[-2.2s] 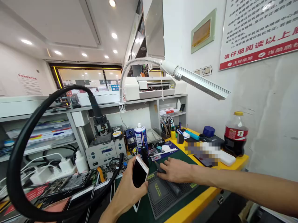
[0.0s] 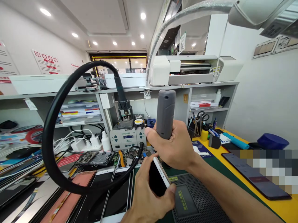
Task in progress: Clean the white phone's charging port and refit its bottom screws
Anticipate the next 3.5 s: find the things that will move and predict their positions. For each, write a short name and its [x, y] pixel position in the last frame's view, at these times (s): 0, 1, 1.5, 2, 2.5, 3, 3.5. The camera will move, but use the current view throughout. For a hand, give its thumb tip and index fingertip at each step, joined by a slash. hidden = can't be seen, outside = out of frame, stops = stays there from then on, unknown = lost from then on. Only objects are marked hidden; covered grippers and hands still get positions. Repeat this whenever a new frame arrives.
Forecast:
white smartphone: [159, 179] [161, 184] [162, 185] [170, 191] [178, 199] [187, 194] [185, 196]
gray pen-style rotary tool: [165, 121] [154, 133] [149, 136] [179, 132] [197, 153] [211, 154] [220, 168]
left hand: [169, 183]/[160, 154] [169, 185]/[164, 155] [170, 186]/[166, 163] [181, 202]/[176, 174] [194, 213]/[184, 179] [203, 206]/[195, 181] [192, 203]/[191, 182]
right hand: [147, 132]/[168, 142] [144, 149]/[161, 151] [144, 153]/[163, 152] [159, 142]/[175, 153] [184, 158]/[189, 169] [194, 160]/[199, 171] [196, 170]/[201, 175]

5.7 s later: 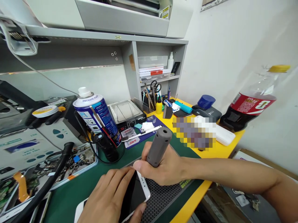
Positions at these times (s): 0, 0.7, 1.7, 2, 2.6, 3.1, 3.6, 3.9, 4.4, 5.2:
white smartphone: [132, 196] hidden [131, 198] [131, 197] [131, 197] [131, 197] [131, 197] [131, 197] [126, 208] [103, 214]
gray pen-style rotary tool: [158, 149] [159, 147] [159, 146] [159, 146] [159, 146] [159, 147] [159, 148] [159, 147] [166, 133] [155, 141]
right hand: [135, 168]/[153, 167] [135, 166]/[152, 167] [134, 165]/[150, 168] [135, 166]/[152, 168] [135, 165]/[152, 168] [134, 167]/[150, 169] [135, 167]/[150, 170] [135, 167]/[150, 169] [143, 143]/[150, 148] [146, 137]/[143, 144]

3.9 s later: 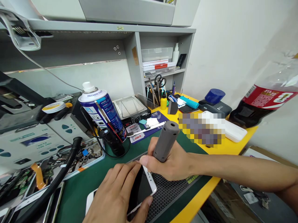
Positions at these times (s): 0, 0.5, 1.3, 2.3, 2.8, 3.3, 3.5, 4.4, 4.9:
white smartphone: [138, 190] [134, 200] [112, 205] outside [95, 211] [100, 215] [103, 215] [110, 215] [111, 222]
gray pen-style rotary tool: [165, 142] [173, 128] [161, 137] [172, 163] [180, 183] [157, 170] [155, 169] [158, 177] [160, 180]
left hand: [144, 191]/[143, 165] [136, 207]/[142, 167] [124, 204]/[112, 160] outside/[97, 173] outside/[98, 169] outside/[107, 172] outside/[112, 174] outside/[122, 176] outside/[120, 181]
right hand: [141, 162]/[156, 164] [149, 138]/[156, 143] [153, 132]/[149, 139] unknown

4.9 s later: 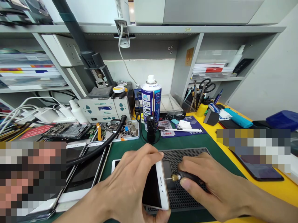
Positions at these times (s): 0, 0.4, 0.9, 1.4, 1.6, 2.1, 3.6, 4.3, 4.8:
gray pen-style rotary tool: [192, 180] [193, 182] [194, 182] [194, 182] [194, 182] [194, 180] [233, 169] [209, 154] [213, 155]
left hand: [156, 203]/[164, 160] [156, 205]/[165, 161] [157, 207]/[164, 162] [158, 207]/[165, 163] [159, 206]/[166, 163] [159, 209]/[166, 163] [164, 196]/[164, 173] [162, 192]/[160, 169] [159, 188]/[167, 158]
right hand: [184, 183]/[189, 187] [185, 187]/[192, 191] [186, 184]/[192, 189] [187, 186]/[193, 189] [186, 185]/[193, 189] [187, 182]/[192, 187] [171, 163]/[180, 167] [168, 163]/[175, 170] [167, 162]/[174, 169]

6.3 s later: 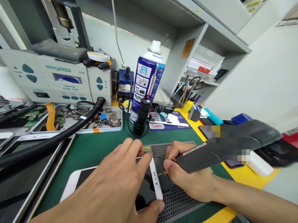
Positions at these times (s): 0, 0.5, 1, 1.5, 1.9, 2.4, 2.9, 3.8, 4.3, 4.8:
white smartphone: [143, 187] [143, 187] [143, 187] [143, 186] [143, 186] [143, 186] [143, 186] [143, 186] [142, 192] [145, 193]
gray pen-style rotary tool: [223, 147] [223, 146] [221, 147] [219, 146] [219, 147] [219, 147] [218, 146] [218, 146] [211, 130] [214, 128]
left hand: [149, 192]/[162, 152] [149, 193]/[157, 153] [149, 191]/[153, 153] [149, 192]/[152, 154] [148, 192]/[152, 156] [148, 194]/[150, 155] [150, 194]/[150, 157] [150, 195]/[150, 168] [150, 202]/[157, 163] [162, 186]/[159, 165]
right hand: [164, 160]/[173, 168] [164, 161]/[174, 167] [164, 160]/[174, 168] [164, 160]/[175, 168] [165, 160]/[174, 168] [164, 160]/[174, 168] [164, 159]/[175, 167] [164, 159]/[173, 166] [174, 142]/[184, 150] [180, 142]/[190, 149]

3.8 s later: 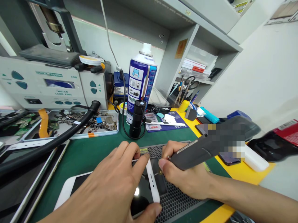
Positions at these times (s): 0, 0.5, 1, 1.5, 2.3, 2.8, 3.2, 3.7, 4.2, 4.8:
white smartphone: [140, 189] [138, 196] [139, 197] [141, 215] [144, 218] [121, 189] [128, 209] [133, 202] [142, 195] [154, 196]
gray pen-style rotary tool: [211, 145] [205, 129] [208, 127] [210, 128] [209, 130] [211, 130] [213, 130] [218, 131] stops
left hand: [147, 198]/[147, 170] [147, 205]/[153, 165] [157, 189]/[154, 168] [149, 162]/[141, 172] [148, 159]/[141, 175] [143, 173]/[133, 160] [145, 150]/[140, 161] [140, 190]/[151, 166] [142, 190]/[154, 175] [142, 182]/[156, 178]
right hand: [160, 160]/[169, 167] [169, 143]/[179, 151] [175, 142]/[186, 149] [178, 145]/[189, 152] [179, 148]/[189, 154] [178, 149]/[189, 155] [180, 148]/[190, 154] [180, 148]/[190, 155] [179, 148]/[189, 157] [179, 150]/[188, 159]

